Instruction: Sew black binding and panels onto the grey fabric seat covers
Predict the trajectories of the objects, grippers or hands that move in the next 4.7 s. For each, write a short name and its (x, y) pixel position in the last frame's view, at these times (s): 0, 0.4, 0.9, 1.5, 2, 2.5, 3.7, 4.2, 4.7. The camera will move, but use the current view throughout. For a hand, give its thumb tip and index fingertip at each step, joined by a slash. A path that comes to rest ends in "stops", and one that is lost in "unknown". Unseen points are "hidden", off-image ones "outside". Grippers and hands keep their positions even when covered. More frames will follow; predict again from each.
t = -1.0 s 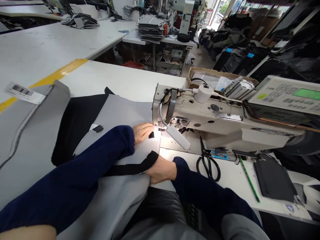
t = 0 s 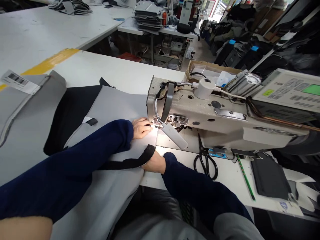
grey and black fabric seat cover: (105, 119) (104, 113) (107, 127) (104, 126) (96, 123) (80, 122) (75, 156) (86, 139) (101, 111)
left hand: (150, 129)/(149, 131) (152, 126)/(151, 128) (143, 153)/(153, 147) (144, 149)/(150, 143) (149, 140)/(152, 134) (143, 134)/(151, 130) unknown
right hand: (139, 159)/(137, 160) (146, 166)/(136, 155) (143, 163)/(138, 158) (148, 158)/(147, 156) (152, 146)/(150, 144) (158, 142)/(152, 135) (119, 210)/(109, 200) (144, 191)/(144, 184) (131, 147)/(132, 147)

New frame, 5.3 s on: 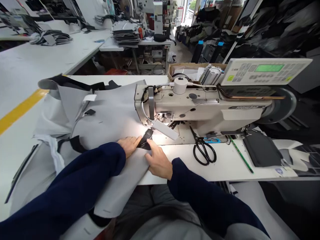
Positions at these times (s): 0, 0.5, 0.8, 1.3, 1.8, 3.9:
grey and black fabric seat cover: (98, 133) (98, 133) (99, 133) (102, 129) (99, 132) (92, 128)
left hand: (132, 143)/(140, 137) (137, 144)/(148, 134) (138, 145)/(150, 134) (140, 137)/(149, 136) (142, 140)/(150, 136) (151, 141)/(151, 140)
right hand: (149, 163)/(147, 158) (146, 161)/(144, 143) (145, 161)/(143, 143) (146, 158)/(143, 155) (151, 154)/(150, 154) (143, 153)/(142, 146)

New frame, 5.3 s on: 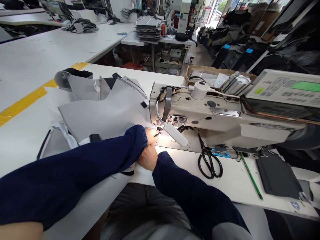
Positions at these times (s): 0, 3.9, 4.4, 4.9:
grey and black fabric seat cover: (102, 123) hidden (74, 100) (88, 106)

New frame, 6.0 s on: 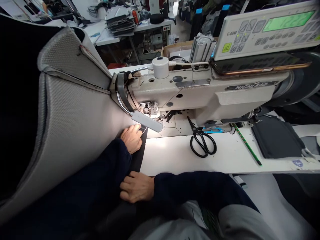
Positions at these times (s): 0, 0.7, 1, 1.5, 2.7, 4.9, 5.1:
grey and black fabric seat cover: (62, 127) (66, 132) (71, 134) (72, 131) (66, 134) hidden (78, 127)
right hand: (123, 192)/(126, 193) (133, 177)/(133, 175) (135, 169)/(136, 169) (130, 190)/(130, 186) (131, 177)/(130, 176) unknown

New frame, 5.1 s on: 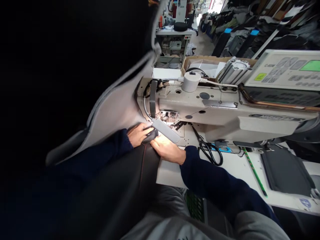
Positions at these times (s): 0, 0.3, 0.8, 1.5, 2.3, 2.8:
grey and black fabric seat cover: (93, 120) (91, 124) (89, 114) (90, 119) (96, 120) (89, 122)
left hand: (145, 134)/(150, 130) (126, 137)/(136, 132) (133, 130)/(137, 130) (138, 135)/(149, 130) (149, 134)/(152, 133) unknown
right hand: (157, 146)/(155, 147) (152, 145)/(152, 147) (156, 146)/(154, 146) (152, 149)/(149, 147) (152, 143)/(150, 142) (153, 163)/(152, 143)

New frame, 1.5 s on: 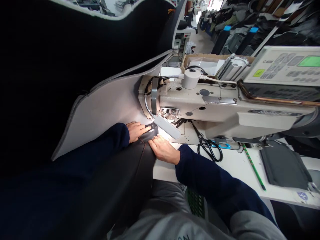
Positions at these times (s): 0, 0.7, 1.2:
left hand: (140, 133)/(150, 128) (150, 132)/(153, 131) unknown
right hand: (153, 146)/(150, 144) (154, 141)/(151, 140) (155, 160)/(153, 140)

